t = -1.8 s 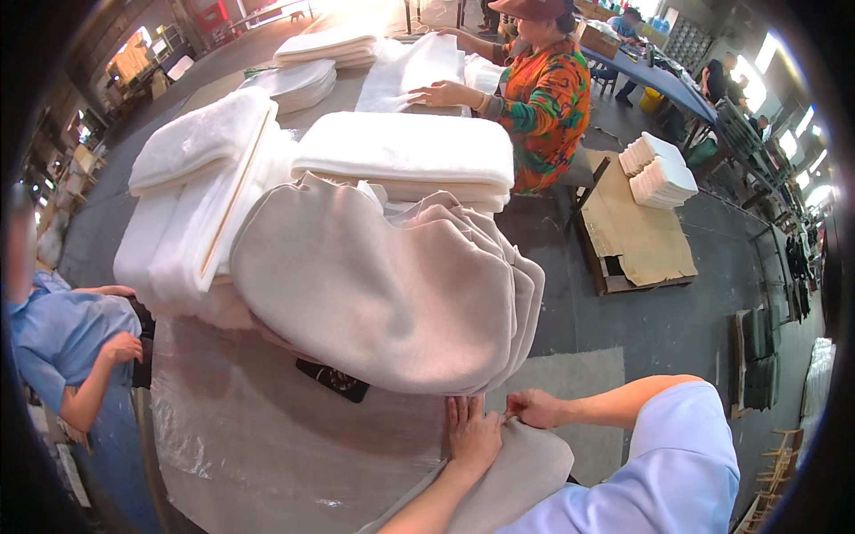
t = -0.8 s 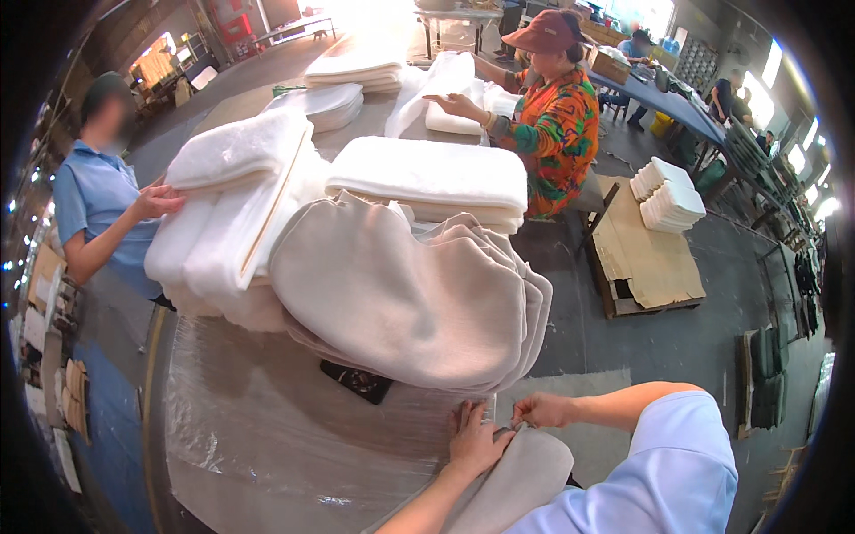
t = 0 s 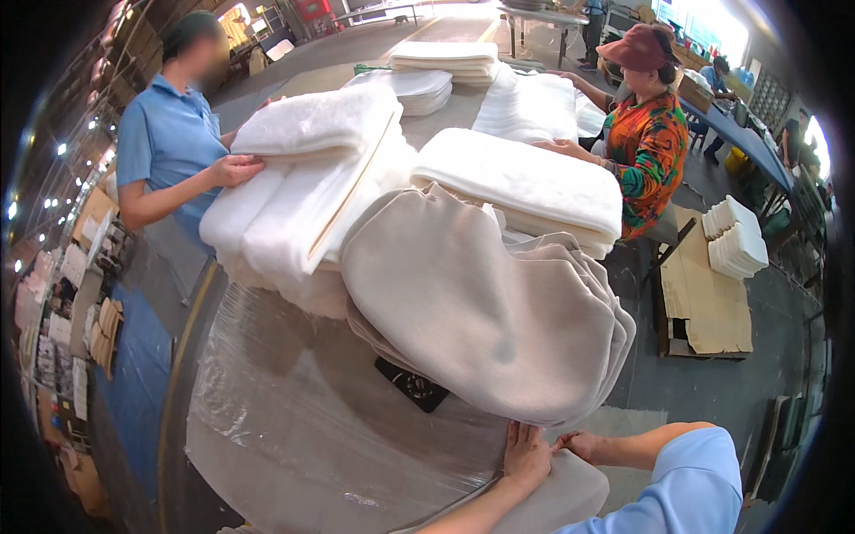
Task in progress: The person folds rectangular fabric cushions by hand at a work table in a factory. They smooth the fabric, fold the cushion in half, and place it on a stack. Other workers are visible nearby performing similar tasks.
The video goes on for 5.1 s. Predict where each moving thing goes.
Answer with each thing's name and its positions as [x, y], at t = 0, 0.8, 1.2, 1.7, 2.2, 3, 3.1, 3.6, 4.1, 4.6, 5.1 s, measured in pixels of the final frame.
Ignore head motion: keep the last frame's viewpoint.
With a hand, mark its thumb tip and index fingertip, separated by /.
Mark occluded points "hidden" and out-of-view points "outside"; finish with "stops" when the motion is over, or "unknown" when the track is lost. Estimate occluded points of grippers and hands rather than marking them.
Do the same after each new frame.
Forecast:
grey fabric-covered cushion: [545, 505] [551, 503] [546, 503] [544, 508] [541, 510] [544, 508] [546, 509] [546, 506] [534, 511] [541, 511] [488, 519]
left hand: [548, 452]/[537, 445] [557, 444]/[545, 441] [553, 450]/[541, 452] [561, 461]/[547, 459] [560, 464]/[546, 459] [548, 453]/[538, 451] [556, 448]/[546, 445] [547, 452]/[546, 447] [559, 465]/[558, 450] [544, 463]/[543, 463] [452, 515]/[444, 503]
right hand: [547, 452]/[548, 452] [557, 444]/[553, 444] [560, 444]/[550, 439] [561, 451]/[558, 454] [561, 456]/[560, 458] [551, 449]/[550, 449] [550, 452]/[548, 452] [540, 455]/[533, 457] [570, 428]/[558, 435] [557, 441]/[546, 451] [567, 425]/[543, 440]

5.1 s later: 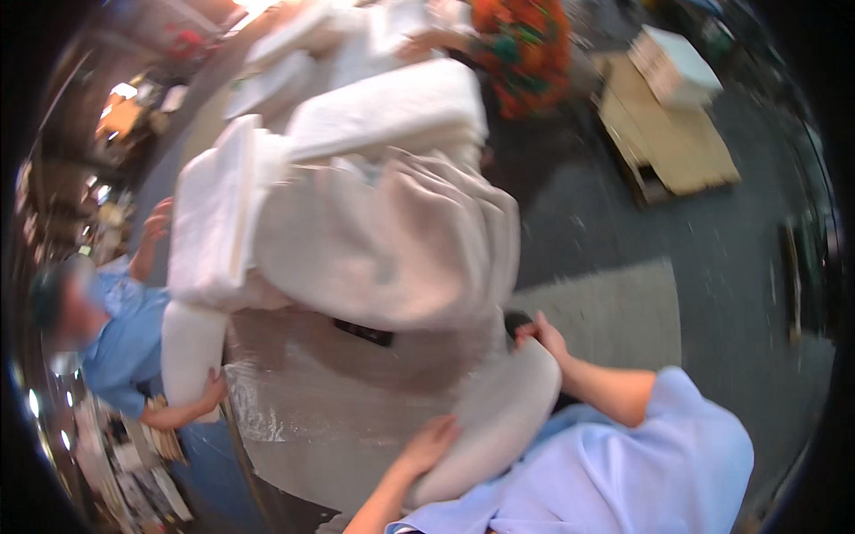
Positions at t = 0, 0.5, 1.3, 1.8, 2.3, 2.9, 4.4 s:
grey fabric-covered cushion: [492, 427] [467, 462] [488, 449] [501, 433] [515, 429] [515, 431] [474, 440]
left hand: [455, 433]/[451, 423] [430, 402]/[451, 418] [470, 398]/[468, 408] [491, 369]/[479, 382] [493, 365]/[487, 371] [486, 368]/[479, 358] [381, 503]/[390, 488]
right hand: [538, 311]/[519, 334] [505, 340]/[474, 363] [521, 361]/[506, 373] [528, 356]/[505, 366] [516, 373]/[499, 390] [504, 360]/[506, 372] [502, 360]/[508, 372]

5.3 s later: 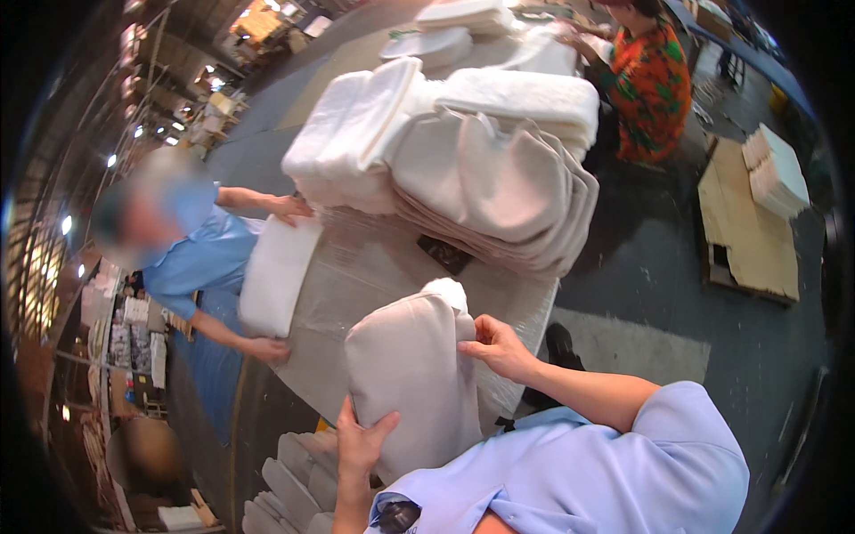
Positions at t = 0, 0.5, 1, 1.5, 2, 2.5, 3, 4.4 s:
grey fabric-covered cushion: [414, 390] [468, 399] [472, 388] [476, 393] [470, 400] [487, 405] [492, 402] [493, 425]
left hand: [397, 414]/[374, 388] [464, 349]/[470, 332] [511, 330]/[513, 328] [518, 341]/[512, 342] [473, 360]/[478, 359] [483, 353]/[488, 348] [539, 339]/[537, 352] [510, 375]/[504, 362]
right hand: [460, 345]/[463, 334] [512, 364]/[504, 365] [511, 351]/[507, 355] [523, 346]/[520, 349] [523, 351]/[519, 357] [542, 363]/[538, 366] [545, 351]/[542, 354] [517, 398]/[508, 393]

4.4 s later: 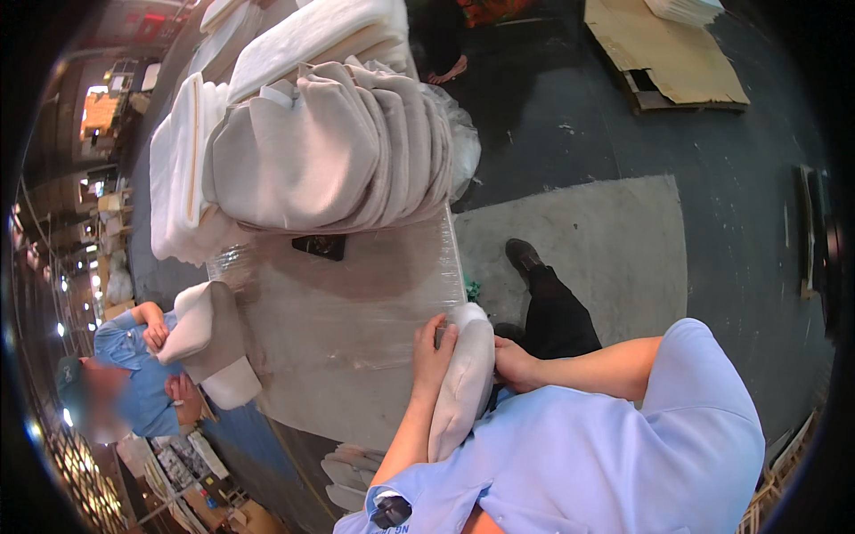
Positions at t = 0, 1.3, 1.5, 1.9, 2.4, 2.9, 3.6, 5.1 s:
grey fabric-covered cushion: [462, 384] [450, 424] [448, 423] [452, 416] [505, 420] [521, 429] [510, 426] [478, 417]
left hand: [452, 327]/[442, 314] [504, 370]/[482, 362] [497, 369]/[484, 368] [507, 357]/[496, 360] [529, 357]/[525, 358] [535, 361]/[527, 365] [521, 351]/[510, 352] [464, 401]/[476, 386]
right hand: [473, 347]/[464, 342] [492, 366]/[490, 367] [498, 362]/[492, 372] [498, 349]/[491, 352] [515, 370]/[509, 368] [525, 370]/[518, 371] [511, 349]/[505, 353] [533, 345]/[515, 352]

